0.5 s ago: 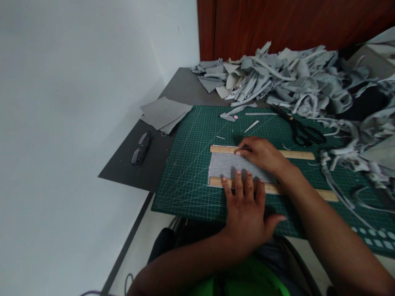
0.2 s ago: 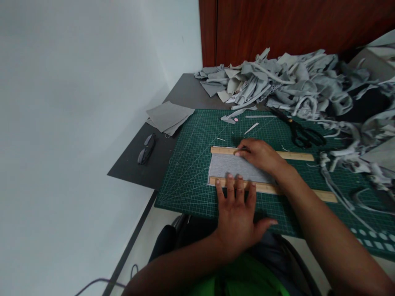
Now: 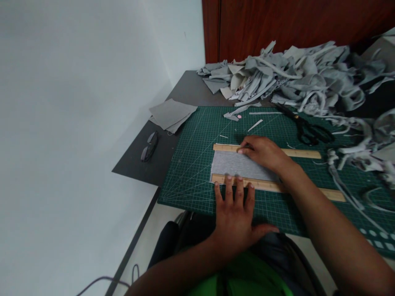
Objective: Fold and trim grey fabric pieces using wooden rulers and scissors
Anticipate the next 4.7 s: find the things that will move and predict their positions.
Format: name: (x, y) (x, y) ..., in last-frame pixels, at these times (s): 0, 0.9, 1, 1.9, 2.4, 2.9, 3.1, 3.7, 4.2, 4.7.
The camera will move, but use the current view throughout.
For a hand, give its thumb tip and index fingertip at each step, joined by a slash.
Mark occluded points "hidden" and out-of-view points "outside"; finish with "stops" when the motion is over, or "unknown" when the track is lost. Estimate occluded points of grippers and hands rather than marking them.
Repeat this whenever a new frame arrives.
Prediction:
left hand: (278, 233)/(252, 185) (258, 222)/(248, 189) (262, 226)/(249, 189) (275, 198)/(253, 188) (256, 184)/(260, 179) (256, 182)/(260, 180) (256, 182)/(260, 181) (255, 185)/(257, 184) (256, 187)/(256, 185) (257, 188)/(256, 183)

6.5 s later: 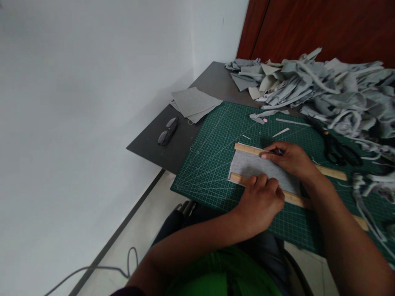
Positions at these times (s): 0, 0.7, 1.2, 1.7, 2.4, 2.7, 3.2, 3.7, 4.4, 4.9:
dark marking pen: (278, 152) (278, 151) (281, 152) (280, 152) (271, 151) (256, 178) (207, 265) (253, 170) (251, 164) (250, 164)
left hand: (277, 196)/(275, 191) (277, 194)/(274, 191) (277, 195)/(275, 191) (277, 195)/(275, 191) (277, 195)/(274, 192) (277, 193)/(283, 182) (274, 197)/(277, 193) unknown
right hand: (260, 154)/(263, 153) (261, 155)/(265, 153) (266, 155)/(269, 154) (264, 152)/(267, 152) (262, 155)/(259, 150) (253, 178)/(245, 175) (217, 280)/(199, 273) (241, 178)/(238, 178) (241, 168)/(243, 169) (242, 168)/(241, 169)

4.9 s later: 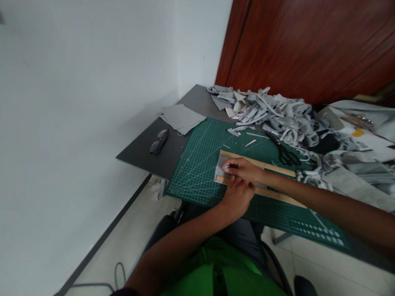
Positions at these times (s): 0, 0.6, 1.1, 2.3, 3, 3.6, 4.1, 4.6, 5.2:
dark marking pen: (231, 167) (217, 175) (217, 175) hidden hidden hidden hidden hidden (216, 177)
left hand: (251, 189)/(250, 187) (248, 189)/(253, 187) (247, 190)/(256, 189) (249, 189)/(258, 182) (250, 190)/(259, 180) (249, 189)/(257, 183) (249, 189)/(258, 181) (249, 189)/(258, 182) (248, 189)/(255, 187)
right hand: (225, 171)/(224, 172) (225, 174)/(217, 181) (224, 172)/(218, 181) (223, 177)/(219, 185) (217, 177)/(220, 185) (221, 176)/(221, 185) (217, 177)/(222, 185) (217, 177)/(221, 184) (218, 174)/(220, 182)

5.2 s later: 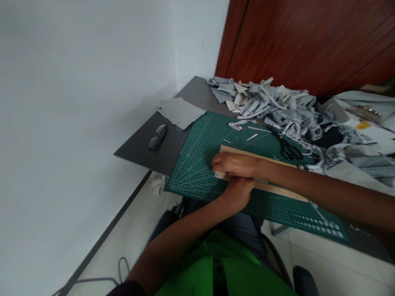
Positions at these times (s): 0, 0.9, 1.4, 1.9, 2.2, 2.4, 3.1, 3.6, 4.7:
dark marking pen: (217, 173) (217, 172) (232, 154) (245, 148) (245, 147) (244, 148) (255, 147) (263, 146) (258, 151)
right hand: (219, 169)/(221, 178) (220, 170)/(221, 177) (231, 156)/(228, 157) (241, 142)/(241, 146) (237, 149)/(235, 148) (240, 150)/(236, 149) (244, 153)/(238, 156) (259, 149)/(255, 148) (257, 154)/(255, 154)

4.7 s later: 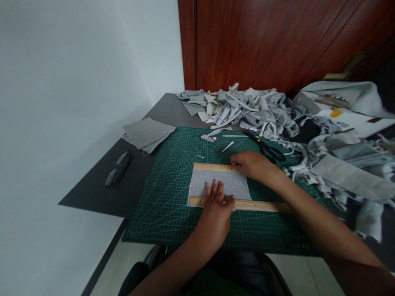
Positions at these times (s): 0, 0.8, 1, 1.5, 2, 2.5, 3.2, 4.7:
dark marking pen: (237, 164) hidden hidden hidden (239, 193) hidden hidden hidden
left hand: (229, 208)/(234, 199) (229, 207)/(234, 199) (230, 208)/(234, 199) (231, 208)/(234, 200) (229, 207)/(236, 200) (228, 206)/(234, 201) (227, 187)/(225, 190) (240, 180)/(236, 174)
right hand: (236, 168)/(234, 167) (229, 168)/(228, 170) (228, 169)/(227, 171) (225, 170)/(224, 170) (241, 198)/(240, 200) (240, 202)/(236, 206) (244, 205)/(233, 203) (246, 209)/(232, 203)

